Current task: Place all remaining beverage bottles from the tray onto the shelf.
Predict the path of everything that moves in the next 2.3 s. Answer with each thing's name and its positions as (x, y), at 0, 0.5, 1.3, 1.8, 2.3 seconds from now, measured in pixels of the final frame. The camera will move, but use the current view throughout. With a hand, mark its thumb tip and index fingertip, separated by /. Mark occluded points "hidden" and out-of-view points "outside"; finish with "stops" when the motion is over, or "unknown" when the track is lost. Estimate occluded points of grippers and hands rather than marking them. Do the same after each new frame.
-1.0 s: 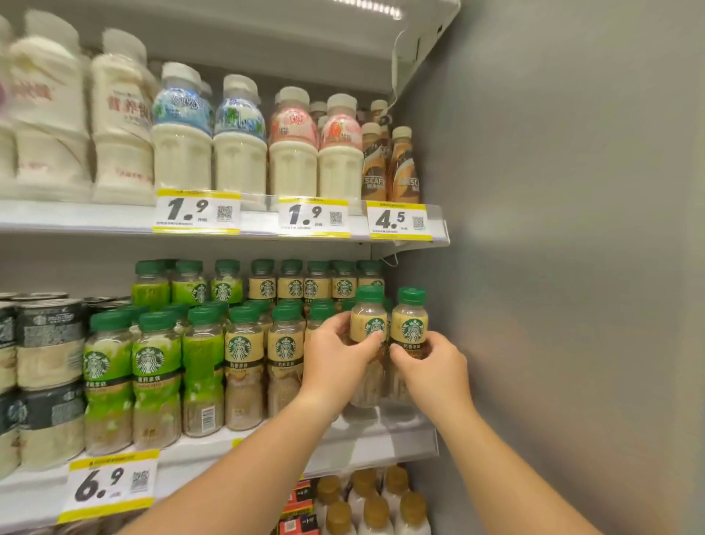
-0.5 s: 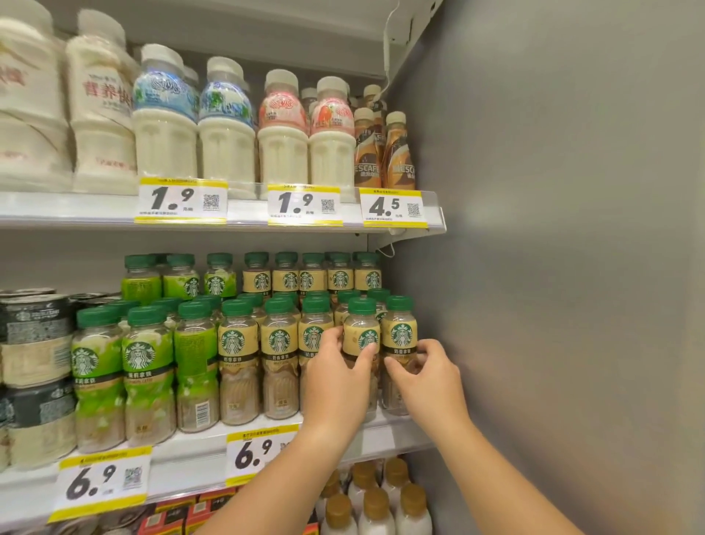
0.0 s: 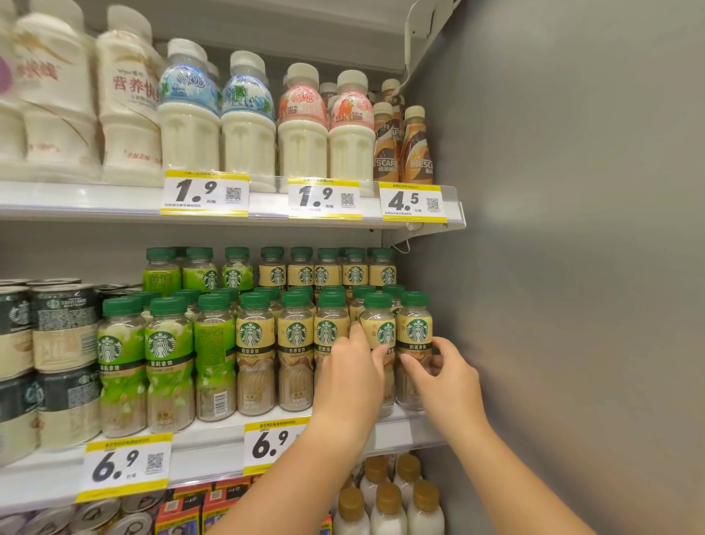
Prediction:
left hand: (385, 336)/(360, 320) (393, 386)/(366, 385) (381, 378)/(370, 393) (376, 375)/(365, 390) (382, 383)/(362, 388)
right hand: (404, 352)/(417, 337) (406, 377)/(430, 356) (394, 375)/(415, 359) (396, 376)/(411, 361) (401, 374)/(426, 352)

